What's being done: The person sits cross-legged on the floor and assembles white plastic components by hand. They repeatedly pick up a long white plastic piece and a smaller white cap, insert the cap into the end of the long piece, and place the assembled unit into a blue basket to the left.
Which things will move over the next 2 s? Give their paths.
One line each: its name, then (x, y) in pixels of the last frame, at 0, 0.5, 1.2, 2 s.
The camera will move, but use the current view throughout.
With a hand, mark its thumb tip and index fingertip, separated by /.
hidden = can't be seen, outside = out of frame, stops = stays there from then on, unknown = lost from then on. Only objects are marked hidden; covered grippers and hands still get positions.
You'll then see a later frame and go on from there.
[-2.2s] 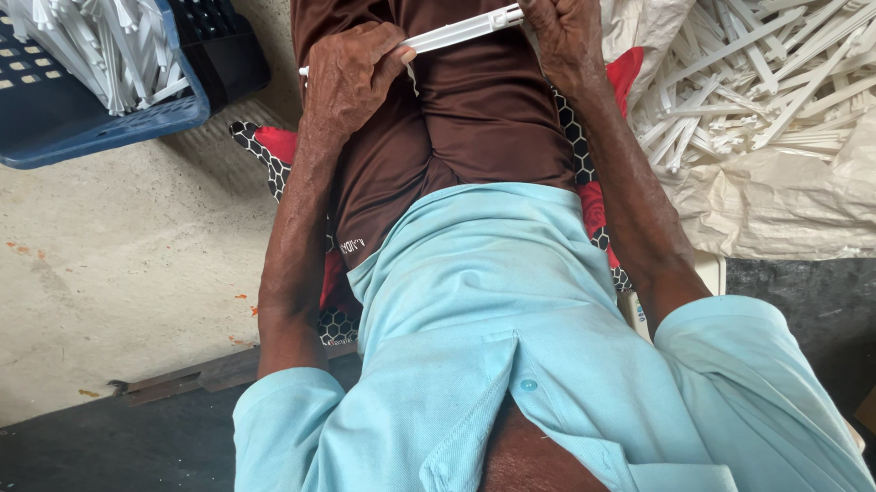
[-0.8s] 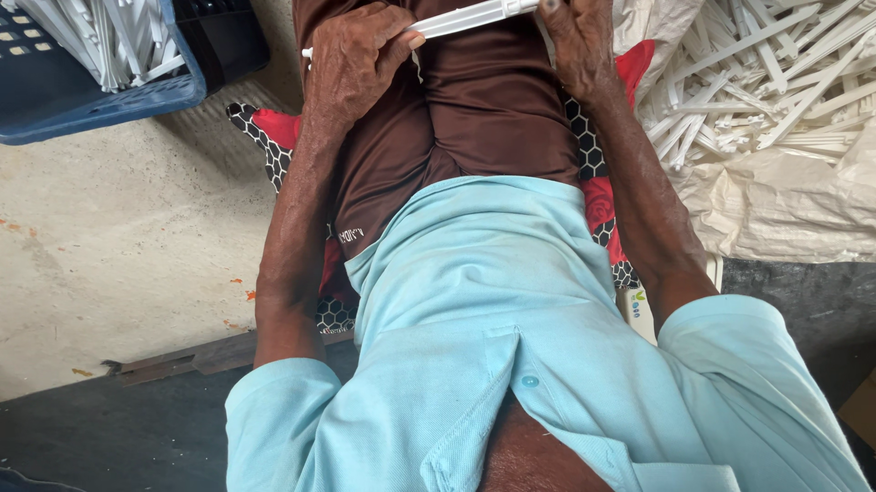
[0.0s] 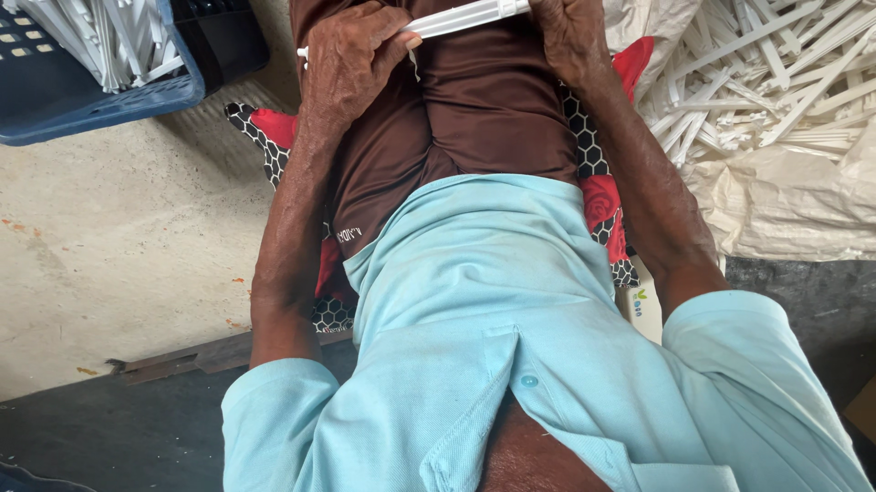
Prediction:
right hand: outside/(541, 14) outside/(542, 14) (553, 9)/(549, 3) outside

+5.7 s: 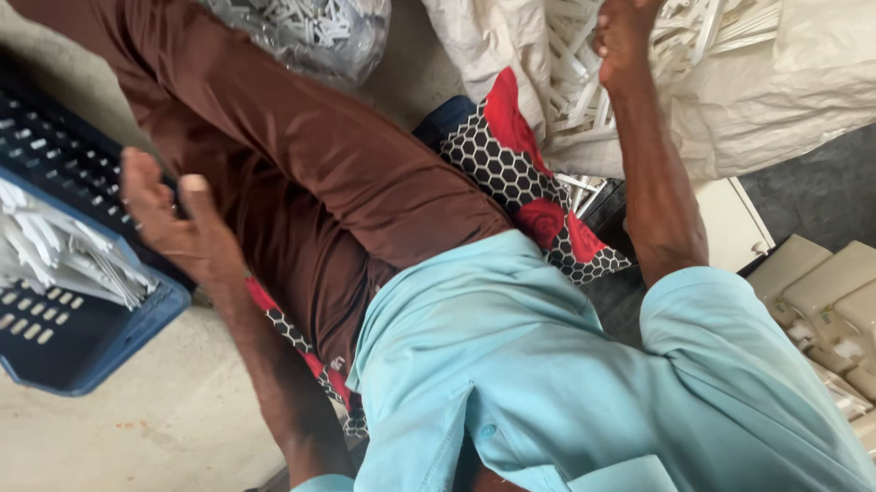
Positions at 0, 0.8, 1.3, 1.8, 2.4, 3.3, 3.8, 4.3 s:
bunch of long white plastic pieces: hidden hidden hidden hidden (390, 131) (378, 176) (378, 208) (377, 220)
left hand: (187, 179)/(127, 159) (238, 143)/(168, 117) (237, 146)/(170, 123) (236, 131)/(168, 105) (299, 116)/(281, 49) (308, 213)/(293, 211) (325, 221)/(314, 195) (329, 218)/(306, 209)

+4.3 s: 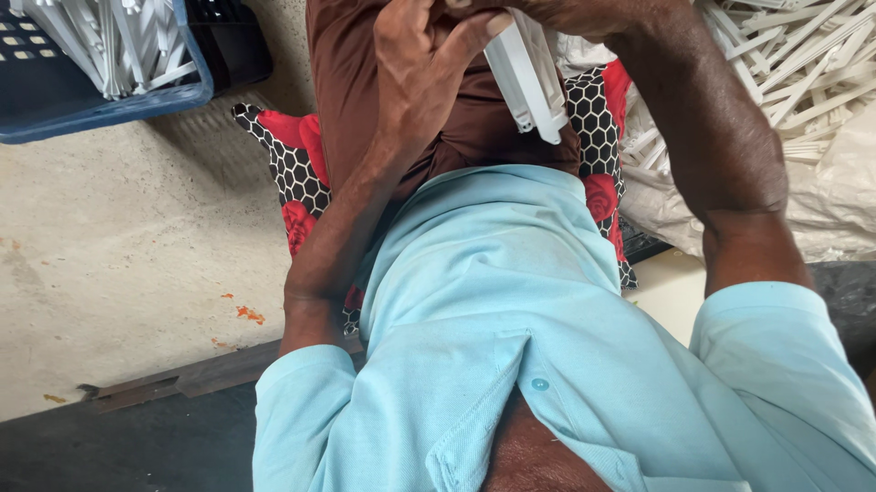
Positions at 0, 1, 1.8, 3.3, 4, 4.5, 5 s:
bunch of long white plastic pieces: (520, 68) (443, 91) (413, 71) (394, 65) (399, 44) (403, 50) (406, 51)
small white plastic cap: hidden hidden (580, 74) (536, 44) (553, 20) (530, 24) (524, 29)
left hand: (503, 18)/(467, 12) (442, 95)/(440, 64) (425, 71)/(397, 55) (400, 84)/(387, 66) (410, 63)/(391, 49) (408, 67)/(390, 45) (416, 70)/(389, 54)
right hand: (480, 13)/(457, 17) (394, 181)/(396, 165) (592, 41)/(579, 32) (521, 65)/(511, 21) (563, 17)/(559, 20) (541, 24)/(555, 34) (532, 23)/(548, 32)

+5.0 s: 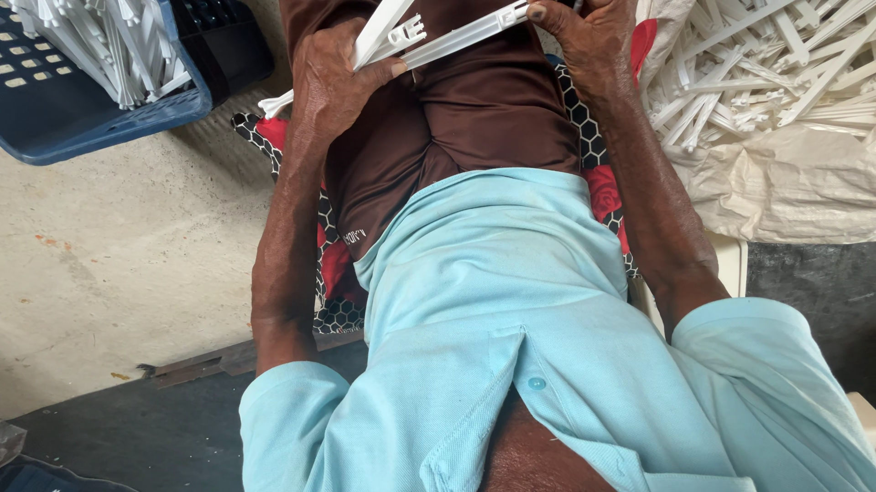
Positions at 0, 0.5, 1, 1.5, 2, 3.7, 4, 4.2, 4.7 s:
bunch of long white plastic pieces: (397, 48) (400, 49) (398, 50) (402, 53) (400, 53) (407, 57) (409, 55) stops
right hand: (529, 5)/(547, 13) outside/(548, 22) (538, 6)/(542, 30) (542, 10)/(542, 29) (541, 10)/(545, 34) (546, 15)/(549, 43) (540, 5)/(550, 26) (550, 18)/(555, 43) (568, 27)/(566, 12)

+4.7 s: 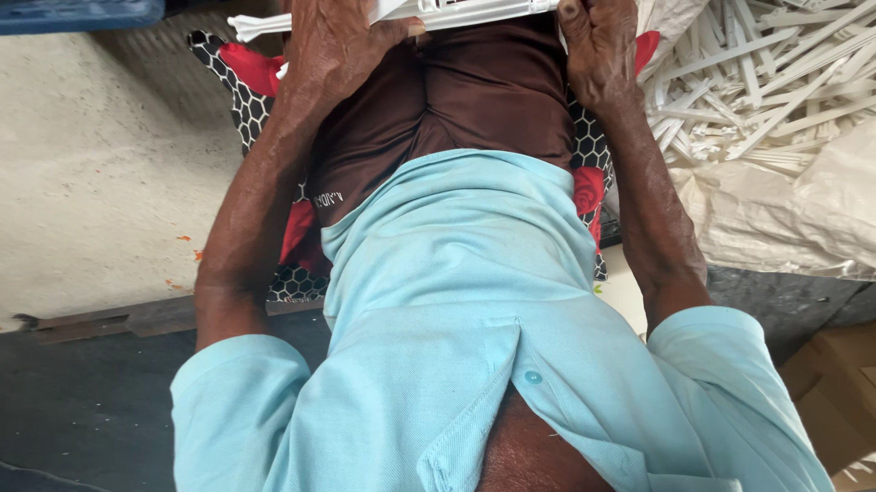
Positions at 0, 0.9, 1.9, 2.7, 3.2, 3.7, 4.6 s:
bunch of long white plastic pieces: (418, 11) (424, 11) (430, 17) (430, 15) hidden hidden outside
small white plastic cap: hidden hidden hidden hidden (614, 3) (613, 7) outside
left hand: (409, 31)/outside (423, 30)/(384, 24) (419, 26)/(385, 35) (420, 25)/(391, 29) unknown
right hand: (580, 19)/(578, 4) outside/(587, 15) outside/(579, 13) outside/(589, 13) (611, 9)/outside outside outside

